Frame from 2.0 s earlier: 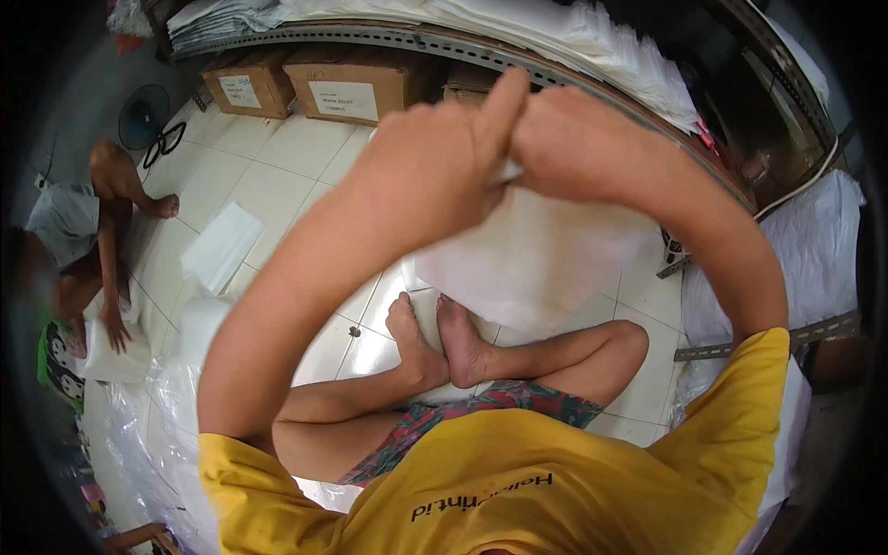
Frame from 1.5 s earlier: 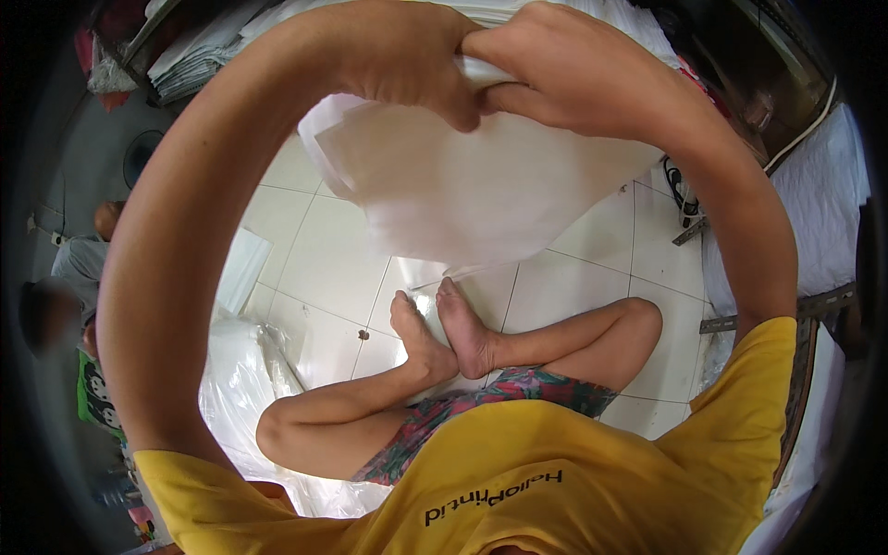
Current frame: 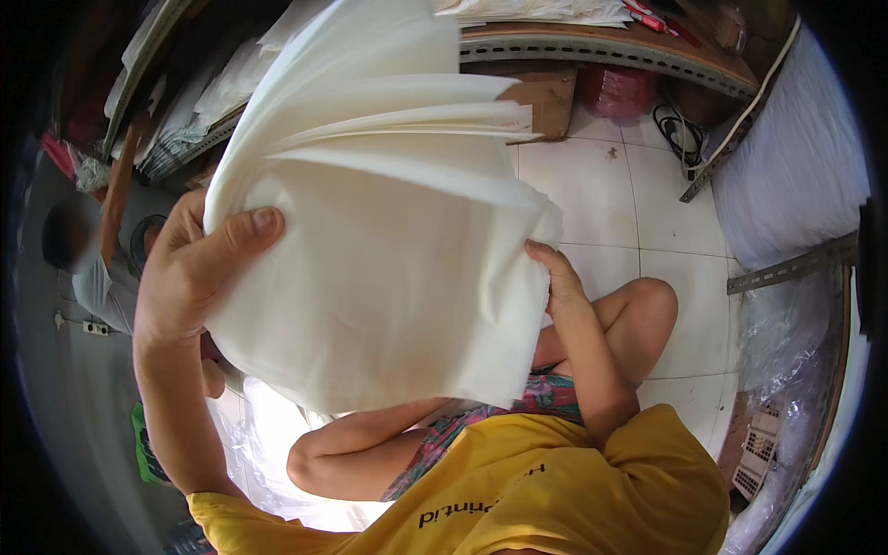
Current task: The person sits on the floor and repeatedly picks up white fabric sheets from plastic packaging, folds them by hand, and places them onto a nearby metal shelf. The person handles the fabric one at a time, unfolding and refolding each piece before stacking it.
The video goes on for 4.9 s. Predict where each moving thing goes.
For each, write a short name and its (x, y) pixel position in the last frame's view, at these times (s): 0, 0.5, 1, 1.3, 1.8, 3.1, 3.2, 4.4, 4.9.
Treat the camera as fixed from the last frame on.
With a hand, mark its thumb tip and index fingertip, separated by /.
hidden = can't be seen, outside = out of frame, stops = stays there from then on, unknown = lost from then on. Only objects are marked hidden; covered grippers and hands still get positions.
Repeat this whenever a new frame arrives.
stack of white fabric sheets: (382, 243) (467, 235) (520, 257) (482, 326) (506, 206) (571, 261) (574, 261) (607, 217) (615, 222)
left hand: (277, 210)/(296, 206) (401, 312)/(404, 305) (374, 324)/(408, 302) (400, 328)/(418, 304) (438, 290)/(450, 253) (513, 259)/(507, 266) (516, 261)/(507, 268) (555, 269)/(543, 261) (558, 282)/(551, 276)
right hand: (527, 243)/(515, 239) (514, 200)/(507, 163) (547, 214)/(539, 189) (502, 212)/(495, 197) (515, 86)/(510, 18) (629, 229)/(628, 221) (631, 228)/(631, 218) (653, 247)/(681, 220) (651, 262)/(683, 230)

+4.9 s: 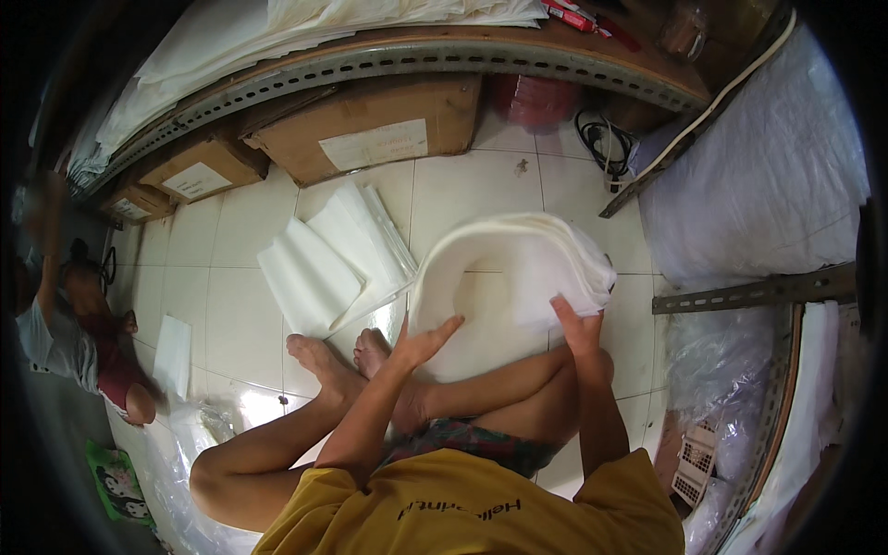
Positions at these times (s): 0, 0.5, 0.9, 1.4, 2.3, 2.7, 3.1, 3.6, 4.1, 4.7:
stack of white fabric sheets: (516, 250) (523, 230) (513, 251) (491, 286) (493, 277) (393, 251) (149, 101) (196, 21) (227, 27) (242, 24)
left hand: (453, 315)/(446, 307) (431, 288)/(423, 264) (413, 259)/(412, 256) (419, 284)/(416, 276) (422, 290)/(422, 284) (283, 265)/(293, 261) (78, 154)/(88, 144) (121, 40)/(127, 38) (161, 36)/(166, 36) (187, 25)/(186, 18)
right hand: (556, 298)/(597, 259) (572, 281)/(595, 264) (581, 251)/(591, 235) (563, 242)/(580, 241) (557, 279)/(586, 251) (540, 244)/(585, 178) outside outside outside outside

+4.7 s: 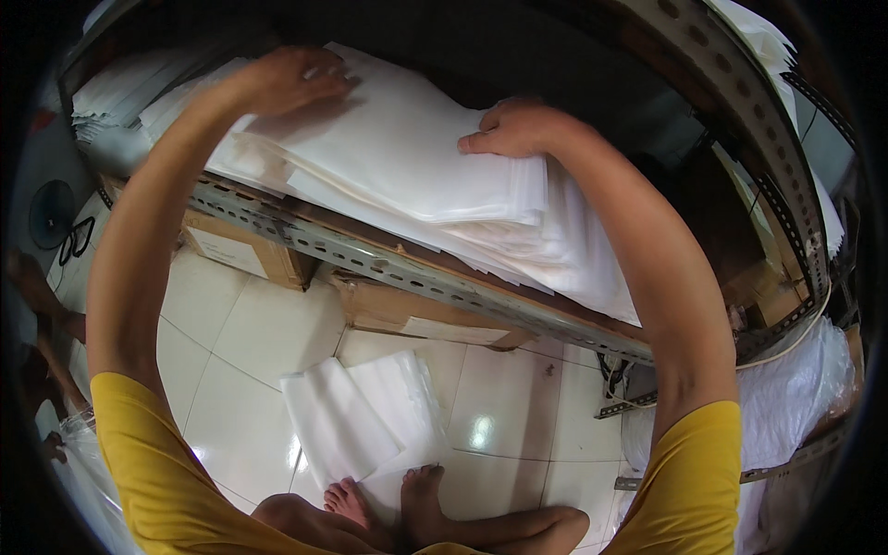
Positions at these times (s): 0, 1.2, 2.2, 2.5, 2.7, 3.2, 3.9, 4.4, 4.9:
stack of white fabric sheets: (402, 146) (464, 261) (464, 261) (464, 261) (464, 261) (464, 261) hidden hidden hidden
stack of white fabric sheets: (364, 419) (363, 418) (353, 423) (358, 420) (355, 421) (359, 420) (394, 503) (369, 514) (394, 545)
left hand: (336, 83)/(327, 61) (335, 449)/(299, 421) (301, 433)/(269, 422) (354, 449)/(314, 414) (351, 448)/(315, 414) (325, 450)/(302, 430) outside/(143, 513) outside/(234, 519) (325, 554)/(318, 503)
right hand: (458, 149)/(485, 132) (407, 404)/(446, 373) (405, 410)/(444, 379) (404, 417)/(438, 388) (400, 421)/(431, 387) (413, 416)/(423, 386) (424, 511)/(420, 477) (441, 511)/(428, 463) outside/(578, 498)

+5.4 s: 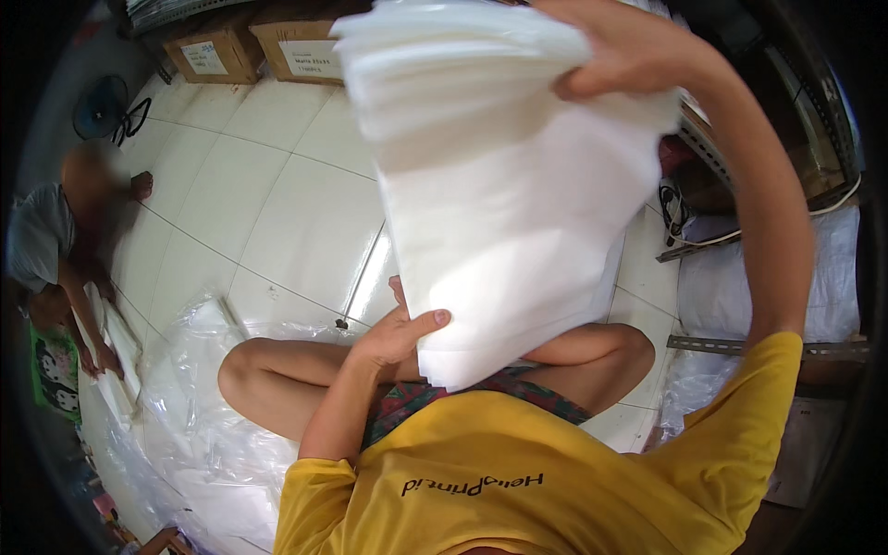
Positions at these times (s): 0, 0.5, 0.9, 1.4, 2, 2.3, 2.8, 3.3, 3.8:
stack of white fabric sheets: (506, 201) (401, 238) (386, 241) (435, 172) (476, 230) (424, 314) (615, 96) (613, 198) (572, 243)
left hand: (446, 313)/(446, 295) (407, 288)/(415, 288) (416, 250)/(425, 249) (273, 225)/(330, 197) (307, 316)/(298, 255) (363, 305)/(364, 261) (440, 245)/(411, 198) (427, 214)/(513, 191) (461, 247)/(439, 212)
right hand: (568, 85)/(518, 41) (462, 314)/(427, 263) (455, 264)/(443, 236) (504, 71)/(495, 57) (493, 223)/(485, 216) (528, 206)/(531, 193) (750, 70)/(749, 32) (770, 78)/(763, 57) (679, 206)/(675, 193)

